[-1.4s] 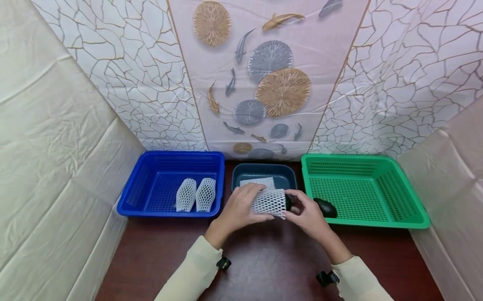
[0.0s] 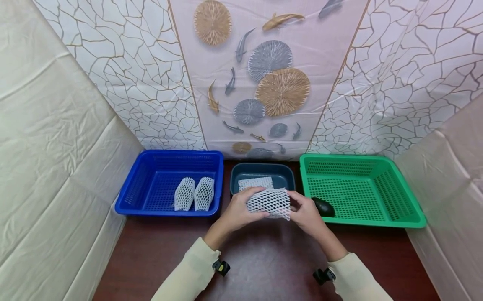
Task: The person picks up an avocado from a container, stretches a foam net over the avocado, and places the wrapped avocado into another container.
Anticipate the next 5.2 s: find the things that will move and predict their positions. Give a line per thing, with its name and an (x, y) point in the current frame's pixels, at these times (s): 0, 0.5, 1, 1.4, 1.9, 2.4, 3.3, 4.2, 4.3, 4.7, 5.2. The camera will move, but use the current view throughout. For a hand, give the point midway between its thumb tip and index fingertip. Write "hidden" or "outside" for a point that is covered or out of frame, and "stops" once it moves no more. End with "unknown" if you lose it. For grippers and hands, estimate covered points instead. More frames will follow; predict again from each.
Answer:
white foam net: (269, 203) (270, 204) (271, 206) (264, 205) (251, 194) (229, 178) (176, 171) (167, 187) (167, 189) (168, 194) (169, 194)
dark green avocado: (270, 202) (270, 203) (269, 205) (261, 205) (249, 195) (227, 179) (175, 172) (167, 188) (167, 190) (168, 194) (169, 194)
left hand: (273, 200) (273, 201) (275, 203) (270, 203) (255, 192) (234, 176) (180, 172) (169, 184) (169, 186) stops
right hand: (284, 199) (279, 202) (277, 204) (277, 199) (275, 195) (261, 195) (228, 204) (222, 218) stops

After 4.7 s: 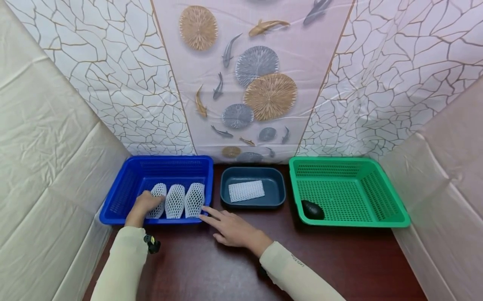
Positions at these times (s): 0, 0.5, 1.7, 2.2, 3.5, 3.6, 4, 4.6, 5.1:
left hand: (161, 195) (160, 194) (179, 178) (199, 180) (245, 201) (245, 202) (246, 206) (246, 205) (246, 202)
right hand: (212, 224) (212, 225) (229, 218) (255, 202) (310, 184) (310, 186) (308, 195) (311, 204) (312, 206)

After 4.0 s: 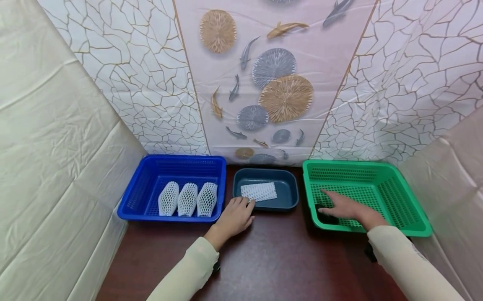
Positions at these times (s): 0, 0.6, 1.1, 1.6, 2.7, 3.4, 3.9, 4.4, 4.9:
dark green avocado: (326, 215) (325, 212) (325, 211) (326, 202) (309, 197) (288, 220) (286, 230) (285, 233) (284, 233)
right hand: (322, 198) (325, 208) (326, 210) (326, 202) (307, 196) (287, 218) (287, 227) stops

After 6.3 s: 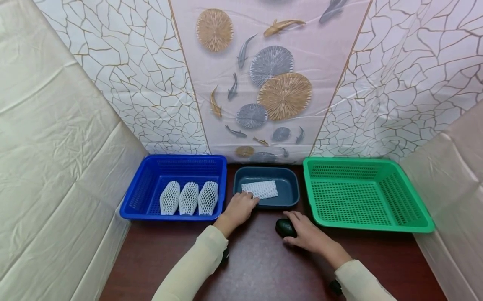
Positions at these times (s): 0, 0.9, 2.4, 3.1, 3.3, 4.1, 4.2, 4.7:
white foam net: (260, 190) (265, 189) (266, 187) (271, 180) (272, 180) (274, 190) (275, 191) (276, 195)
left hand: (260, 202) (264, 191) (261, 187) (265, 180) (265, 180) (272, 187) (275, 187) (276, 185)
right hand: (288, 223) (283, 197) (278, 187) (286, 181) (290, 181) (288, 186) (288, 187) (286, 189)

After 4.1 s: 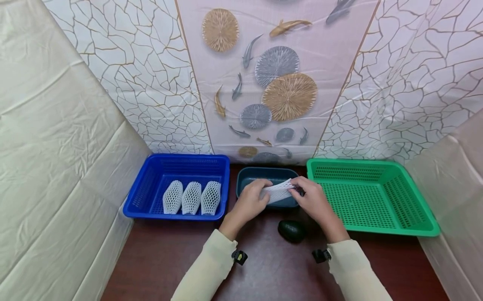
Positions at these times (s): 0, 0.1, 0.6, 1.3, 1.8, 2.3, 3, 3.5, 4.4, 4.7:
white foam net: (278, 191) (278, 192) (280, 196) (274, 197) (270, 199) (272, 204) (279, 201) (273, 202) (278, 201) (279, 203)
left hand: (275, 188) (278, 188) (280, 185) (277, 184) (271, 180) (275, 185) (280, 194) (272, 186) (284, 196) (289, 203)
right hand: (292, 187) (291, 188) (289, 190) (286, 201) (288, 207) (289, 205) (287, 199) (290, 208) stops

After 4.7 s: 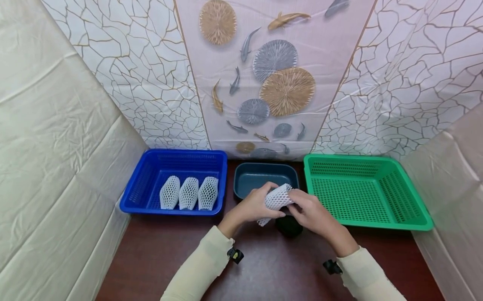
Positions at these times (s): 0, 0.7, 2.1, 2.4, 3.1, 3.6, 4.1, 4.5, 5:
dark green avocado: (289, 226) (289, 226) (288, 227) (289, 226) (289, 224) (294, 211) (296, 196) (290, 194) (286, 198)
white foam net: (276, 199) (270, 191) (261, 195) (261, 196) (261, 195) (260, 193) (262, 194) (264, 194) (269, 197)
left hand: (286, 199) (272, 192) (262, 194) (263, 196) (262, 195) (262, 193) (264, 193) (266, 193) (270, 194)
right hand: (289, 202) (298, 196) (290, 223) (292, 223) (292, 220) (296, 209) (301, 195) (295, 193) (289, 197)

